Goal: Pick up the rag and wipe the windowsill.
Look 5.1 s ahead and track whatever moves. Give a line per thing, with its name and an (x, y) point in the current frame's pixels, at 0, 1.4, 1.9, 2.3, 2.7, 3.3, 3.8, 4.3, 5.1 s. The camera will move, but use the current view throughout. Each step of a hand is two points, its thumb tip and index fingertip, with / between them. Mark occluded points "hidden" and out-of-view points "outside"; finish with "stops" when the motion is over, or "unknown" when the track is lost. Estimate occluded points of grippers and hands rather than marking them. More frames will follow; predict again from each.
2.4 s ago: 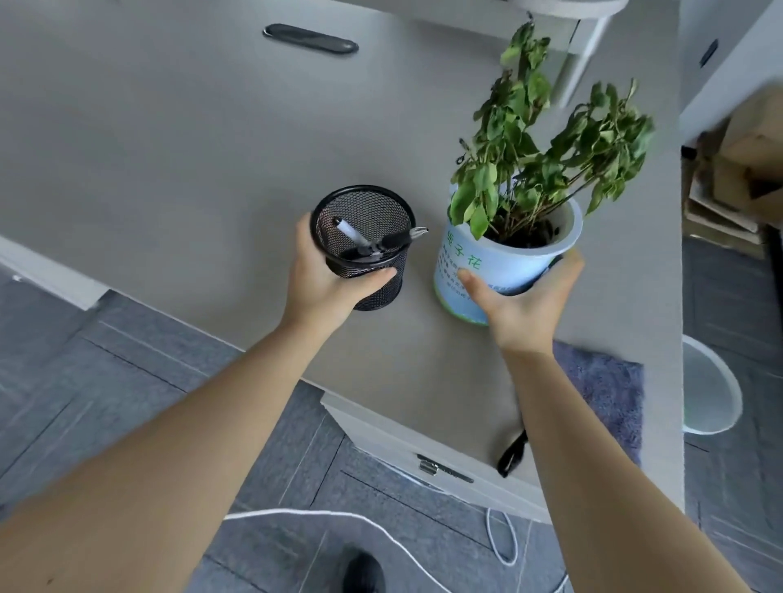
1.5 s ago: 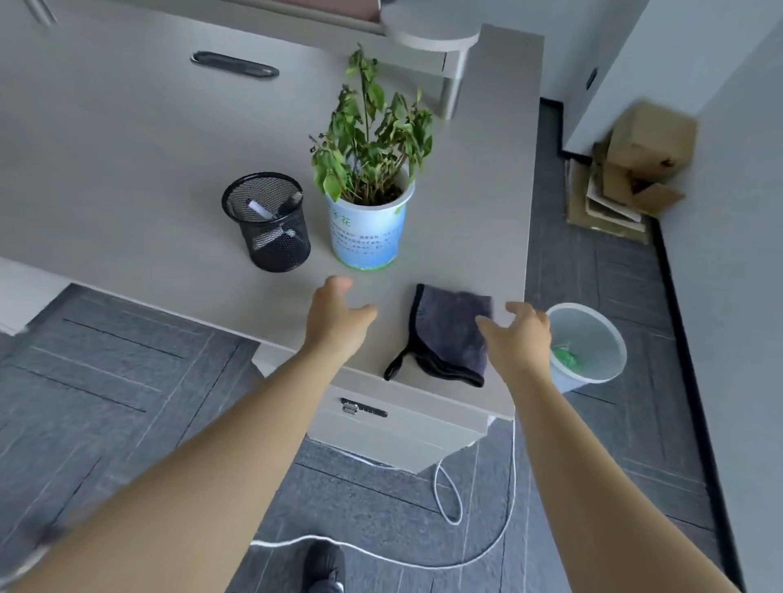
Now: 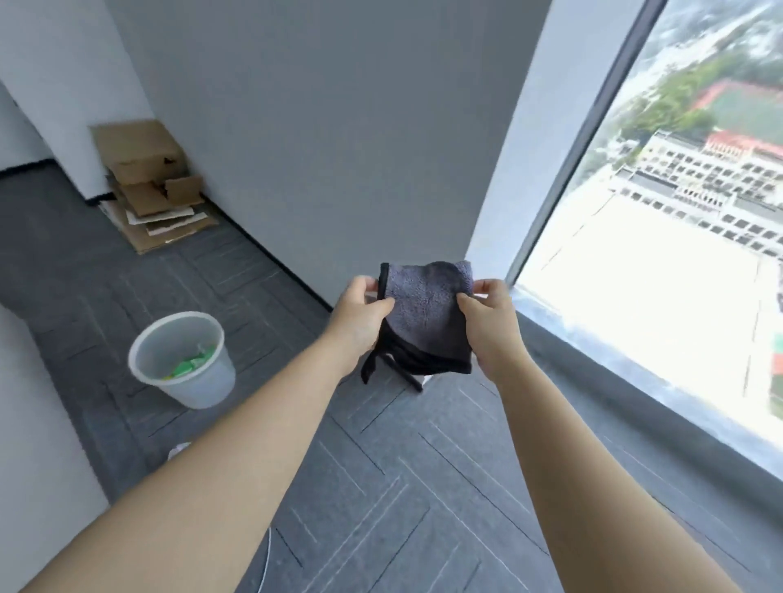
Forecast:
dark gray-purple rag with black trim: (426, 314) (619, 296) (575, 331) (575, 330) (566, 324) (549, 315) (526, 298) (517, 298) (559, 322)
left hand: (389, 295)/(388, 286) (603, 290)/(602, 284) (565, 325)/(567, 320) (554, 324)/(553, 322) (535, 319)/(531, 310) (515, 312)/(512, 303) (503, 304)/(501, 297) (503, 307)/(502, 300) (536, 318)/(535, 313)
right hand: (461, 293)/(464, 288) (634, 300)/(639, 293) (586, 335)/(581, 333) (567, 333)/(573, 325) (553, 324)/(562, 318) (537, 315)/(545, 308) (515, 300)/(519, 293) (509, 301)/(510, 293) (547, 323)/(553, 314)

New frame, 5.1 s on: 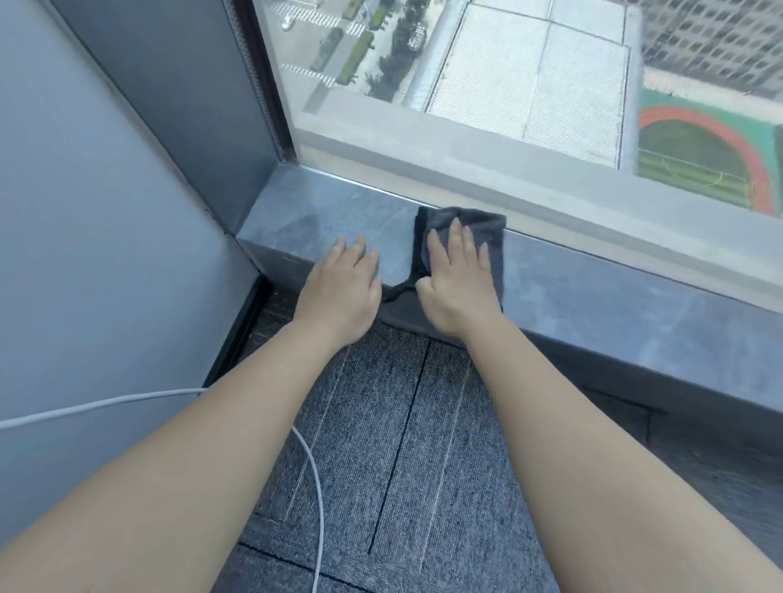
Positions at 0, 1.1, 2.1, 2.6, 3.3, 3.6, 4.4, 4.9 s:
dark gray-purple rag with black trim: (459, 249) (574, 309) (690, 335) outside outside outside outside outside
left hand: (378, 270)/(374, 242) (495, 313)/(508, 279) (648, 351)/(625, 325) outside/(714, 364) outside/(779, 380) outside outside outside
right hand: (422, 271)/(434, 222) (532, 321)/(547, 280) (660, 354)/(657, 306) outside outside outside outside outside

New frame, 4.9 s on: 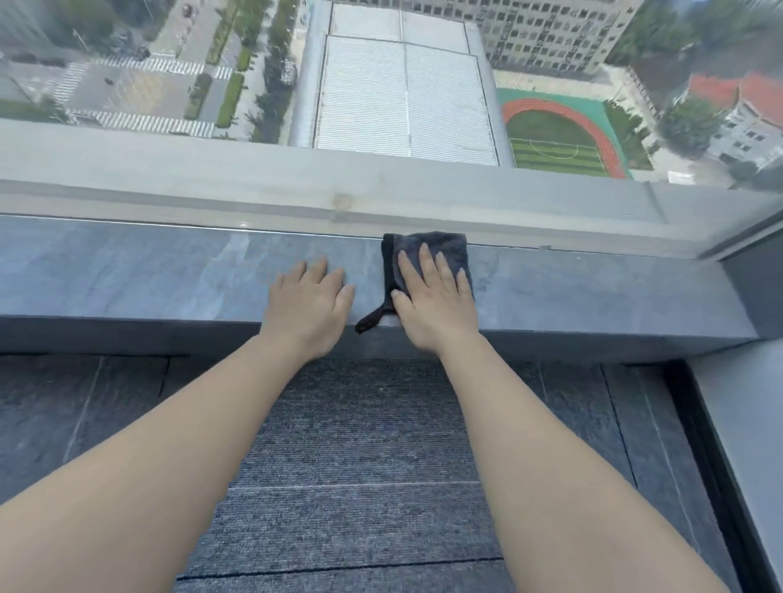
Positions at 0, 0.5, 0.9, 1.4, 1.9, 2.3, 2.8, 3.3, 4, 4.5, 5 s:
dark gray-purple rag with black trim: (426, 269) (525, 274) (596, 284) (565, 286) (699, 289) (707, 279) (675, 288) (609, 313) (687, 273) hidden hidden
left hand: (346, 283)/(340, 276) (436, 297)/(414, 292) (489, 303)/(467, 279) (533, 300)/(503, 289) (610, 296)/(574, 284) (627, 291)/(580, 272) (601, 293)/(582, 280) (597, 299)/(571, 290) (636, 267)/(669, 256) unknown
right hand: (397, 286)/(402, 249) (499, 289)/(505, 252) (564, 292)/(577, 262) (552, 308)/(543, 268) (670, 292)/(682, 265) (685, 277)/(704, 255) (648, 292)/(662, 263) (660, 306)/(652, 290) (735, 270)/(772, 246) unknown

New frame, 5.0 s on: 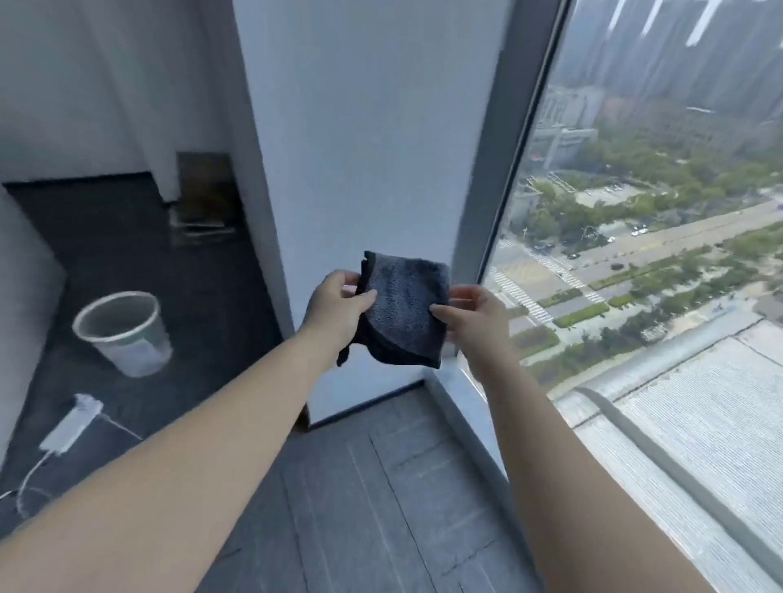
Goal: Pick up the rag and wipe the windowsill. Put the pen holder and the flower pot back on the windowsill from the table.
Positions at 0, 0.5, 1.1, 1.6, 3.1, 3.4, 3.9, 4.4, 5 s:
dark gray-purple rag with black trim: (403, 308) outside outside outside outside stops
left hand: (372, 288)/(369, 281) outside outside outside outside outside outside outside outside
right hand: (429, 310)/(441, 298) outside outside outside outside outside outside outside outside

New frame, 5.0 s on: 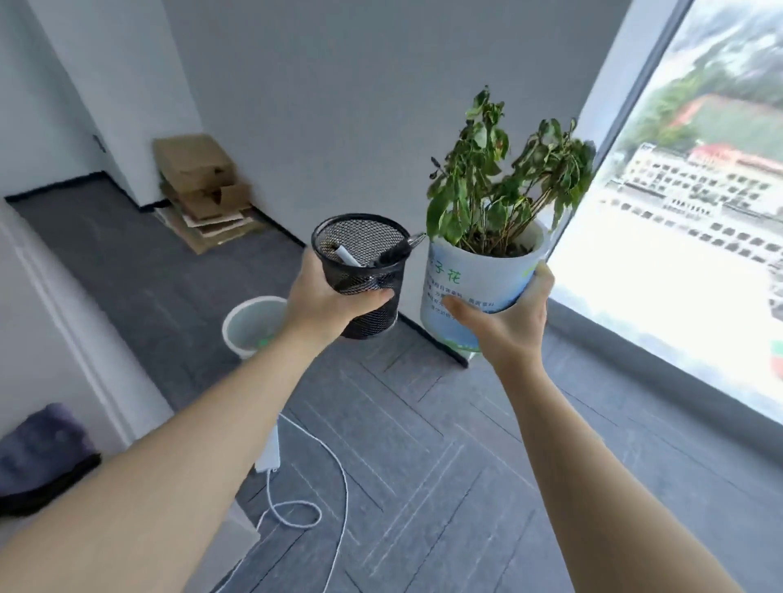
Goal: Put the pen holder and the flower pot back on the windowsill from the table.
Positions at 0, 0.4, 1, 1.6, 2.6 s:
black mesh pen holder: (362, 273) (598, 280) outside (754, 278) (672, 344)
light blue flower pot with green plant: (482, 282) (751, 326) outside outside (706, 364)
left hand: (397, 295)/(353, 252) (640, 304)/(583, 264) outside (771, 290)/(744, 268) (679, 354)/(666, 337)
right hand: (445, 301)/(514, 256) (705, 331)/outside outside outside (690, 362)/(718, 366)

